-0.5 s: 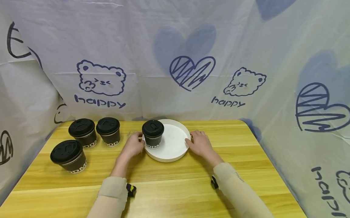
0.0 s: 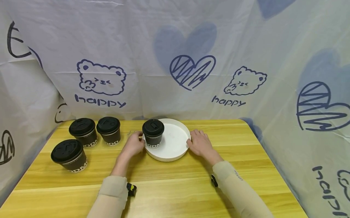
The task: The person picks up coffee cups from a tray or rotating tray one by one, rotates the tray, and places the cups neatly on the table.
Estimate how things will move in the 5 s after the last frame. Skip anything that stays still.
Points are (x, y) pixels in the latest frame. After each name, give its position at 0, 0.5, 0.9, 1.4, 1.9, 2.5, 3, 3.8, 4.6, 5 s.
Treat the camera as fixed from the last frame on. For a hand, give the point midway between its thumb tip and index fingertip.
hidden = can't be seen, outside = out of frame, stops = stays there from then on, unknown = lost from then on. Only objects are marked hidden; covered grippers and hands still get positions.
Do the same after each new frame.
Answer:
black lidded coffee cup: (153, 133) (153, 133) (153, 133) (153, 133) (153, 133) (153, 133) (152, 131) (143, 130) (123, 139) (113, 143)
left hand: (144, 134) (143, 133) (147, 133) (152, 131) (153, 131) (153, 131) (152, 129) (143, 130) (125, 137) (115, 141)

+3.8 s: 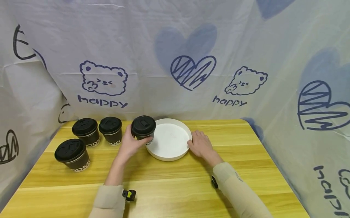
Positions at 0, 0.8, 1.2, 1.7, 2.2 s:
black lidded coffee cup: (144, 130) (125, 139) (115, 143) (104, 147) (103, 149)
left hand: (144, 129) (127, 137) (117, 141) (105, 145) (105, 147)

